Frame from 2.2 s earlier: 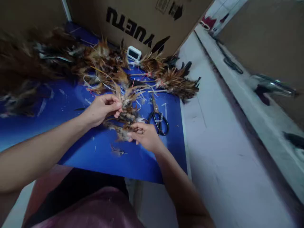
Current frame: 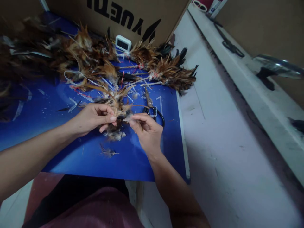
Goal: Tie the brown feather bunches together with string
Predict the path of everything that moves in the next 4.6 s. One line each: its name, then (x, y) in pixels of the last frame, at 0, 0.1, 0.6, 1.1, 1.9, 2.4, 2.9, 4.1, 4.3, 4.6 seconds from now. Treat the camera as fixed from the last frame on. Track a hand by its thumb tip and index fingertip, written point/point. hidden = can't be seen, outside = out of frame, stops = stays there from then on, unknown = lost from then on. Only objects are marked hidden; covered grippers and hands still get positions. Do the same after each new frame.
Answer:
small brown feather bunch: (118, 110) (119, 112) (120, 117) (125, 121) (107, 94) (110, 96) (115, 131) (119, 131) stops
small dark feather: (109, 152) (109, 152) (109, 152) (109, 152) (108, 153) (115, 135) hidden hidden hidden hidden
fluffy grey-brown feather: (130, 117) (129, 118) (127, 124) (128, 127) hidden hidden hidden hidden hidden hidden
left hand: (119, 119)/(114, 122) (121, 121)/(116, 124) (121, 125)/(117, 128) (121, 128)/(117, 129) (111, 106)/(108, 108) (111, 108)/(109, 111) (117, 127)/(114, 129) (119, 128)/(116, 134) stops
right hand: (131, 120)/(130, 119) (128, 122)/(127, 121) (125, 125)/(121, 125) (123, 125)/(120, 125) (113, 156)/(115, 155) (120, 140)/(120, 141) (128, 120)/(132, 121) (122, 128)/(125, 127) stops

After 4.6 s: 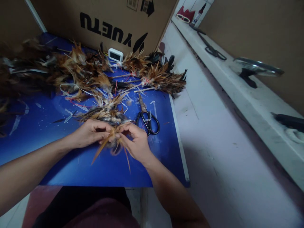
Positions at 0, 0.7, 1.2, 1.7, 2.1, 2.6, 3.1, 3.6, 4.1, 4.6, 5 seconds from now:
small brown feather bunch: (113, 138) (112, 135) (106, 112) (104, 109) (106, 110) (107, 111) (110, 124) (114, 137) (114, 139) stops
downy brown feather: hidden hidden hidden hidden (113, 139) (114, 137) (125, 125) (123, 136) (122, 137) hidden hidden
left hand: (113, 134)/(109, 141) (111, 131)/(109, 134) (100, 117)/(99, 118) (102, 117)/(100, 117) (103, 119)/(102, 118) (103, 118)/(102, 120) unknown
right hand: (115, 134)/(119, 136) (118, 130)/(121, 129) (120, 136)/(117, 137) (121, 141)/(121, 145) (118, 143)/(118, 146) (121, 138)/(117, 136) (128, 124)/(130, 124) (118, 134)/(119, 136) (119, 135)/(117, 138) (117, 136)/(114, 138) (117, 137)/(115, 140)

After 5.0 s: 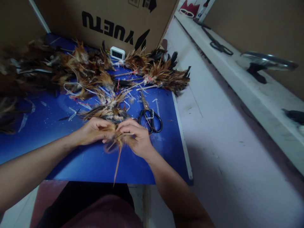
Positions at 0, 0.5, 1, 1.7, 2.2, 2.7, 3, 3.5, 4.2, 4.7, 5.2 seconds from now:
small brown feather bunch: (117, 138) (111, 125) (99, 103) (103, 102) (103, 103) (103, 103) (105, 104) (110, 121) (120, 140) stops
reddish-brown feather: hidden hidden hidden hidden (113, 137) (111, 138) (112, 138) (121, 132) (130, 125) (129, 126) (127, 128)
left hand: (115, 135)/(109, 140) (109, 125)/(105, 129) (100, 112)/(98, 113) (102, 113)/(100, 114) (103, 113)/(101, 114) (103, 114)/(102, 115) (105, 115)/(103, 115) (105, 121)/(103, 126) (116, 134)/(115, 137) stops
right hand: (119, 134)/(118, 137) (127, 122)/(129, 121) (120, 136)/(117, 137) (123, 134)/(123, 134) (130, 126)/(124, 125) (114, 147)/(116, 147) (118, 146)/(118, 149) (123, 136)/(122, 132) (122, 130)/(124, 128) (122, 131)/(121, 131) (124, 133)/(120, 132)

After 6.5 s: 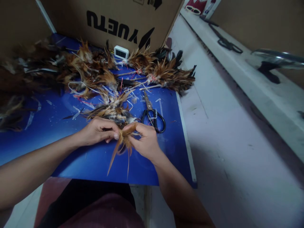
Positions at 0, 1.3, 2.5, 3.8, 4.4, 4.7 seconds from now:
small brown feather bunch: (123, 138) (86, 86) (96, 91) (112, 86) (119, 95) (122, 98)
long white string: hidden hidden hidden (156, 102) (152, 103) (139, 111)
left hand: (120, 135)/(119, 138) (93, 100)/(93, 104) (102, 104)/(99, 106) (119, 104)/(113, 103) (125, 109)/(121, 112) (129, 111)/(124, 115)
right hand: (126, 134)/(123, 134) (139, 99)/(136, 97) (144, 111)/(145, 109) (162, 110)/(162, 112) (160, 104)/(162, 101) (146, 113)/(148, 111)

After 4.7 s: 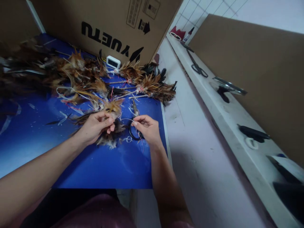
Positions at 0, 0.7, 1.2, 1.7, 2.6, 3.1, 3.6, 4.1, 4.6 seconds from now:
small brown feather bunch: (113, 108) (109, 106) (105, 103) (105, 104) (114, 113) (123, 124) (123, 122) (123, 120) (122, 118)
long white string: (127, 119) (125, 119) (126, 118) (124, 124) (129, 132) (130, 135) (125, 143) (119, 151) (119, 151)
short white string: hidden hidden hidden hidden (143, 117) (139, 120) (135, 122) (130, 124) (123, 128)
left hand: (118, 120)/(113, 123) (114, 116)/(110, 118) (111, 115)/(107, 116) (111, 116)/(106, 116) (118, 126)/(116, 127) (123, 134)/(121, 137) unknown
right hand: (133, 122)/(135, 120) (137, 120)/(138, 118) (141, 119)/(142, 117) (147, 126)/(141, 121) (147, 119)/(145, 119) (146, 118)/(146, 116) (135, 122)/(132, 121) (131, 121)/(129, 125) (125, 127)/(122, 131)

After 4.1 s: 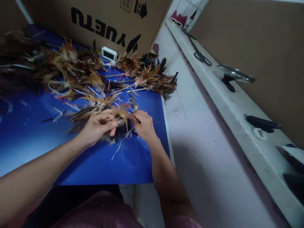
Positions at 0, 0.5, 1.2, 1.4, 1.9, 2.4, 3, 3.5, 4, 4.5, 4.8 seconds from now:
small brown feather bunch: (121, 115) (119, 112) (119, 110) (118, 109) (120, 121) (126, 117) (123, 111) (125, 118) (128, 114) stops
short white string: (129, 119) (121, 123) (119, 120) (118, 119) (118, 122) (119, 123) (117, 121) (117, 122) (118, 121) (119, 122) (119, 124)
left hand: (120, 124)/(116, 129) (120, 121)/(116, 123) (118, 120)/(114, 122) (115, 118)/(113, 122) (114, 127)/(116, 131) (119, 124)/(117, 129) (118, 121)/(116, 123) (115, 121)/(116, 125) (117, 120)/(117, 123) (119, 121)/(118, 119) (118, 122)/(117, 123)
right hand: (130, 116)/(128, 120) (123, 122)/(121, 126) (124, 122)/(121, 124) (124, 123)/(120, 123) (121, 123)/(120, 124) (121, 123)/(124, 123) (119, 121)/(123, 118) (115, 122)/(119, 121) (120, 120)/(123, 124) (120, 121)/(123, 124) (118, 123)/(122, 127)

